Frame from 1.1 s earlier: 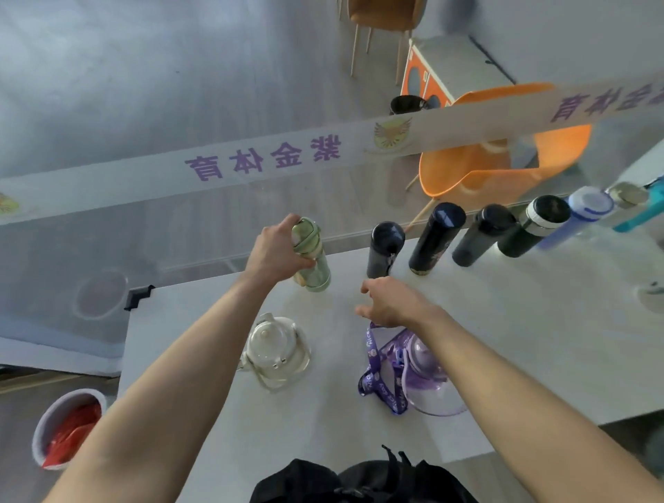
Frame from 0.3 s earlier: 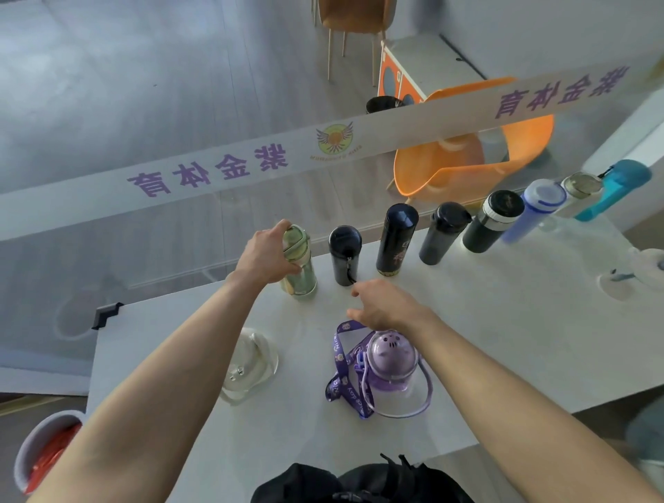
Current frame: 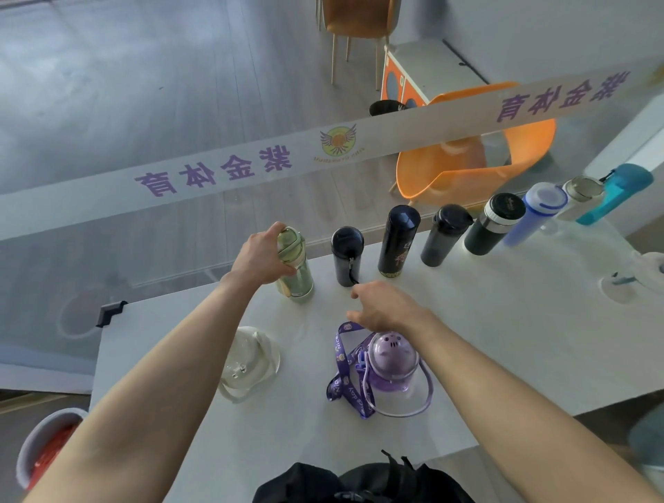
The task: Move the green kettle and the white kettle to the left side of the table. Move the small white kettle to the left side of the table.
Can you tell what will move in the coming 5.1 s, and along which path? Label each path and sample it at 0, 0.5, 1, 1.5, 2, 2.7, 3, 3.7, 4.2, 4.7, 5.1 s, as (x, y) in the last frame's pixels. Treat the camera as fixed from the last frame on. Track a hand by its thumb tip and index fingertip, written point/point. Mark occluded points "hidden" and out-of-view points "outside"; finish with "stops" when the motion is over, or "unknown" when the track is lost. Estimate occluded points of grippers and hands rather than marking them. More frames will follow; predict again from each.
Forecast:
large white bottle with handle: (248, 362) (248, 362) (248, 354) (203, 334) (184, 314) (175, 312) (176, 310) (170, 312) (163, 314) (157, 313) (157, 313)
purple bottle with strap: (391, 364) (392, 362) (377, 362) (315, 369) (264, 361) (237, 304) (235, 303) (235, 300) (228, 300) stops
left hand: (295, 274)/(286, 231) (290, 291)/(247, 255) (262, 380)/(240, 320) (202, 356)/(181, 304) (178, 332)/(168, 282) (163, 327)/(159, 274) (163, 328)/(160, 274) (155, 330)/(154, 275) (163, 323)/(155, 267) (266, 344)/(267, 316) (464, 360)/(455, 321)
right hand: (349, 312)/(356, 294) (367, 376)/(373, 328) (369, 382)/(369, 337) (294, 389)/(299, 342) (232, 379)/(250, 331) (207, 318)/(221, 283) (207, 317)/(223, 279) (209, 315)/(223, 273) (208, 307)/(221, 271) (334, 332)/(344, 299) (560, 382)/(567, 352)

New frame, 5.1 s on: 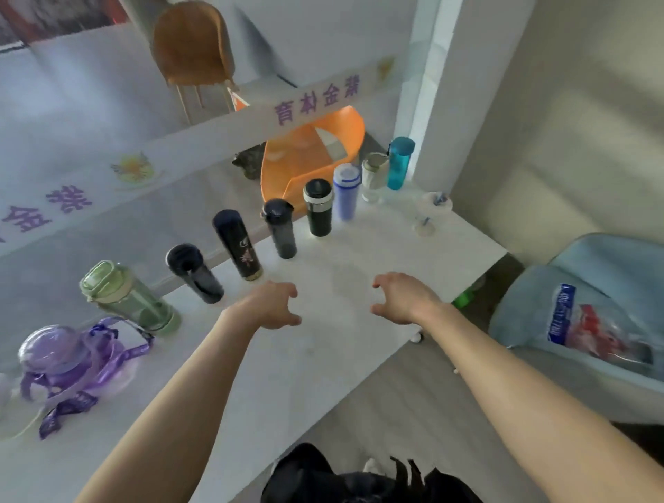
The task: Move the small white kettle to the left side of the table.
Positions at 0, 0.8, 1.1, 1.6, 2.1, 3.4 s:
small white bottle: (433, 213) (435, 205) (420, 212) (309, 282) (119, 404) outside
left hand: (302, 320)/(294, 293) (442, 225)/(435, 193) (429, 229)/(415, 202) (335, 292)/(296, 273) (152, 413)/(111, 393) outside
right hand: (371, 305)/(376, 282) (477, 244)/(479, 239) (467, 245)/(464, 236) (369, 284)/(359, 272) (193, 371)/(191, 351) (17, 469)/(30, 439)

